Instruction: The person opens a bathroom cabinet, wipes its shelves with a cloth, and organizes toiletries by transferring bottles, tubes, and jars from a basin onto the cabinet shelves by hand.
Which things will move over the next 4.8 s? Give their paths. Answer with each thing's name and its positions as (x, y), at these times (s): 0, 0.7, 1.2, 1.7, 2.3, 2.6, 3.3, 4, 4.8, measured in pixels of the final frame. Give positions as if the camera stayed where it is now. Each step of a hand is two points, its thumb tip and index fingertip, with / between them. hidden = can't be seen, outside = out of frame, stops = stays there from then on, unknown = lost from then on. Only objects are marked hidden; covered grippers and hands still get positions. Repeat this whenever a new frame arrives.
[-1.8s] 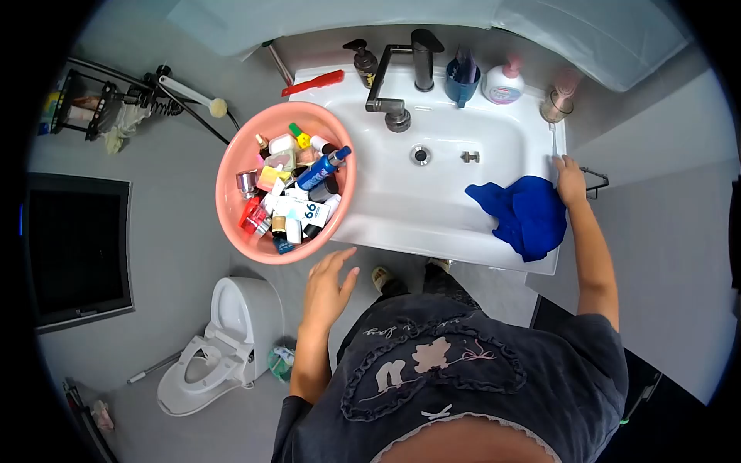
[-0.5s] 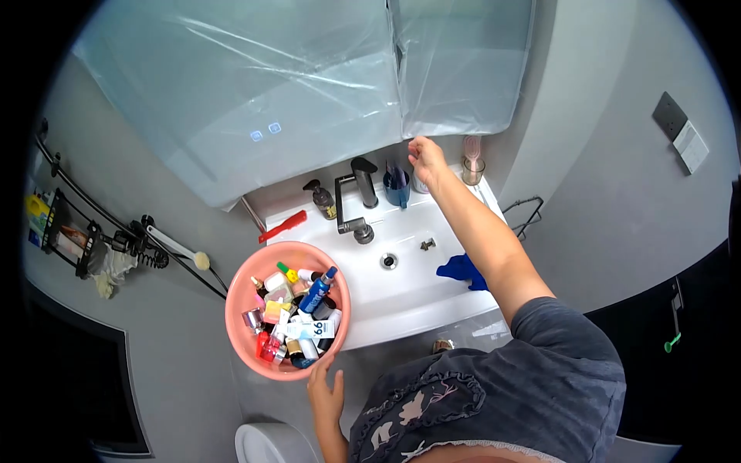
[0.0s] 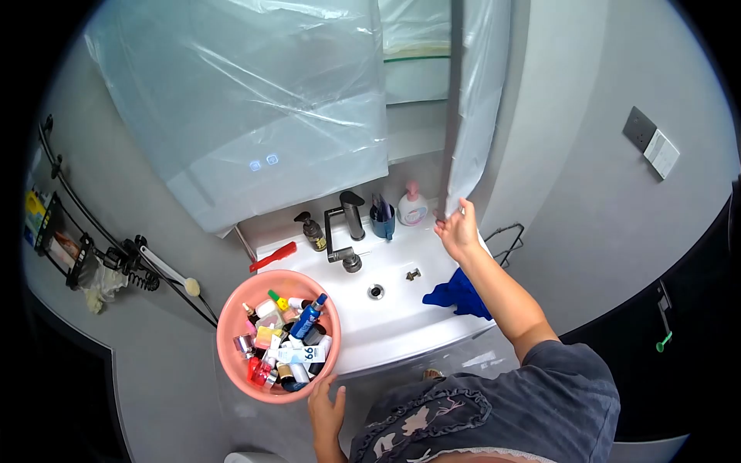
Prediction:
plastic-covered cabinet door: (475, 98) (554, 102) (555, 121) (547, 172) stops
blue cloth: (460, 294) (460, 294) (460, 294) (475, 287) (450, 318) (456, 292) (483, 18) (452, 17) (451, 222)
left hand: (342, 389)/(333, 377) (369, 364)/(363, 349) (388, 349)/(383, 334) (418, 343)/(416, 327) (432, 286)/(450, 289) (426, 276)/(441, 280) (471, 14)/(489, 22) (451, 17)/(471, 24) (451, 217)/(461, 215)
right hand: (462, 197)/(437, 196) (549, 208)/(534, 218) (561, 200)/(542, 211) (482, 304)/(480, 288) (454, 296)/(444, 295) (488, 249)/(471, 252) outside outside (467, 223)/(467, 186)

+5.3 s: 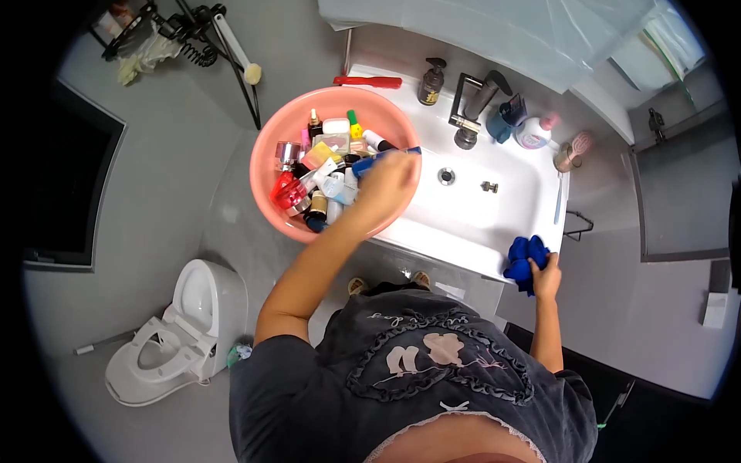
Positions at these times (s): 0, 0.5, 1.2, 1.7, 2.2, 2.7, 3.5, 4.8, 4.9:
blue cloth: (526, 262) (524, 266) (536, 226) (559, 231) (569, 226) (542, 222) (582, 204) (560, 223) (562, 227)
blue spray bottle: (373, 164) (384, 139) (513, 192) (532, 212) (520, 201) (514, 170) (501, 193) (536, 165) (535, 157)
left hand: (416, 182)/(420, 158) (389, 157)/(381, 133) (532, 214)/(535, 183) (564, 233)/(553, 176) (553, 188)/(537, 165) (550, 191)/(540, 163) (527, 207)/(554, 175) (556, 204)/(548, 168) (551, 207)/(543, 168)
right hand: (533, 261)/(547, 256) (540, 266)/(545, 260) (568, 201)/(548, 190) (587, 211)/(566, 188) (579, 206)/(572, 187) (556, 207)/(547, 187) (583, 200)/(579, 187) (557, 215)/(558, 195) (571, 206)/(565, 189)

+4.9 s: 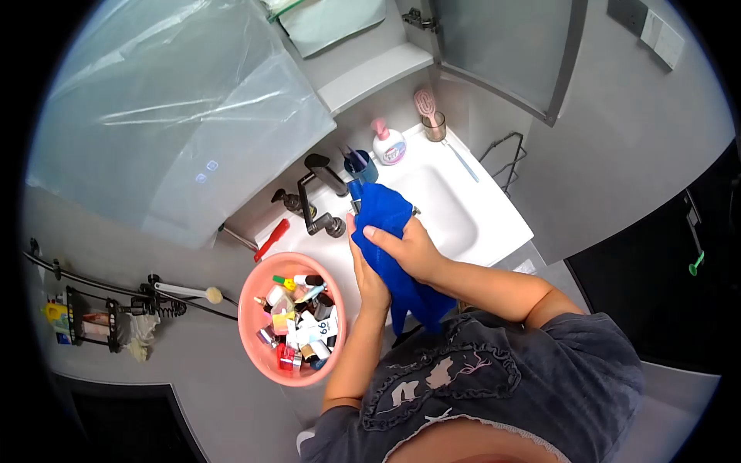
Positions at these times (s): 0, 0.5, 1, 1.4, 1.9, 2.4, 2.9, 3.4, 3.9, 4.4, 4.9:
blue cloth: (391, 249) (458, 259) (497, 243) (498, 233) stops
blue spray bottle: (358, 203) (412, 208) (441, 185) (421, 184) (334, 85) hidden hidden hidden hidden hidden hidden
left hand: (378, 240)/(355, 214) (435, 230)/(389, 203) (460, 203)/(430, 184) (441, 203)/(408, 184) (391, 151)/(298, 131) (311, 275)/(285, 263) (304, 312)/(283, 304) unknown
right hand: (370, 236)/(364, 221) (441, 232)/(428, 222) (496, 246)/(502, 223) (488, 217)/(489, 197) (347, 118)/(336, 71) unknown

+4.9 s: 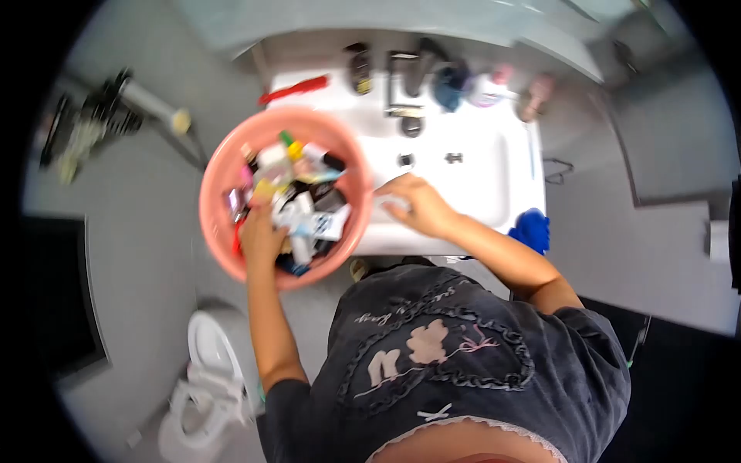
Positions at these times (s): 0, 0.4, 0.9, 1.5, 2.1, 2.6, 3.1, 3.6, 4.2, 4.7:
white and blue 99 toothpaste tube: (315, 223) (296, 219) (425, 200) (464, 79) stops
slim white tube: (272, 211) (272, 211) (272, 211) (272, 211) (272, 211) (276, 194) (290, 164) (383, 146) (433, 157) (330, 347)
left hand: (284, 230)/(272, 207) (267, 235)/(256, 224) (396, 225)/(377, 202) (345, 256)/(330, 241) (266, 251)/(247, 238) (275, 209)/(263, 199) (240, 162)/(243, 142) (349, 130)/(347, 114) (417, 142)/(416, 136) (325, 350)/(320, 346)
right hand: (390, 206)/(380, 194) (411, 217)/(404, 199) (444, 197)/(437, 198) (471, 77)/(479, 79) (474, 82)/(480, 70) (502, 136)/(506, 115) (455, 170)/(450, 143) (435, 176)/(427, 162) (481, 176)/(464, 178) (417, 249)/(410, 246)

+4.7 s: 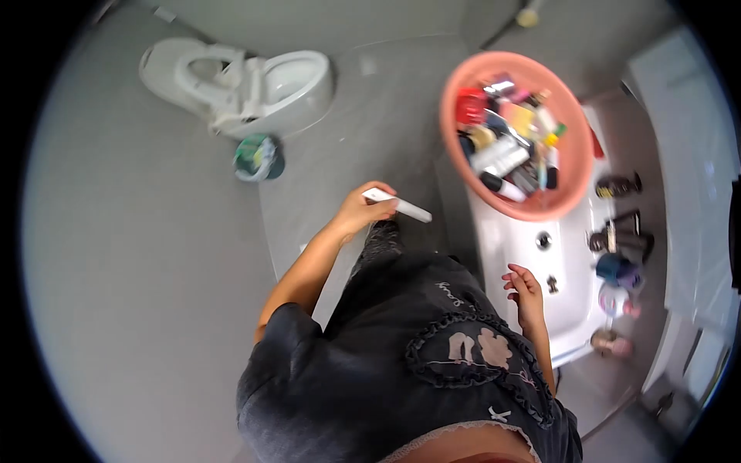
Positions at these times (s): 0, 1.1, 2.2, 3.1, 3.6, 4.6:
yellow and pink pouch: (518, 117) (518, 117) (543, 259) (665, 387) stops
small flat pale green box: (537, 125) (537, 125) (537, 125) (537, 125) (538, 128) (556, 277)
left hand: (397, 200)/(395, 193) (384, 103)/(385, 96) (564, 256)/(571, 250) (544, 192)/(552, 182) (530, 125)/(547, 123) (558, 269)/(560, 266)
right hand: (514, 273)/(509, 266) (440, 233)/(448, 225) (569, 299)/(576, 290) (667, 381)/(663, 399) (652, 375)/(660, 390) (559, 294)/(569, 286)

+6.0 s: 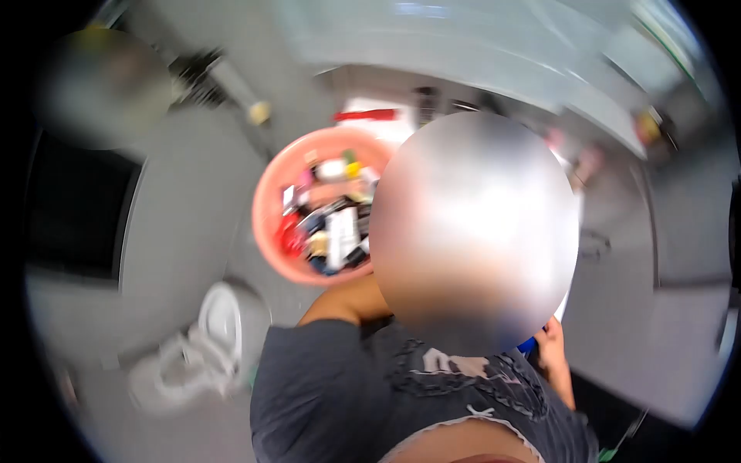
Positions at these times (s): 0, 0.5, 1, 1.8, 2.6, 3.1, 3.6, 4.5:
blue cloth: (529, 344) (547, 294) stops
small flat pale green box: hidden (569, 230) (561, 235) (628, 115) (635, 122) stops
pastel blue and yellow packet: (368, 197) (368, 197) (368, 197) (368, 197) (376, 191) (599, 138) (583, 64) (582, 93)
left hand: (499, 302)/(507, 287) (555, 229)/(568, 218) (548, 236)/(564, 223) (414, 249)/(416, 232) (370, 194)/(374, 187) (422, 232)/(422, 199) (381, 240)/(381, 219) (374, 186)/(380, 182)
right hand: (531, 322)/(530, 314) (544, 290)/(548, 280) (568, 257)/(577, 232) (628, 125)/(633, 110) (431, 219)/(433, 188) (582, 144)/(592, 129) (573, 68)/(579, 68) (591, 95)/(604, 84)

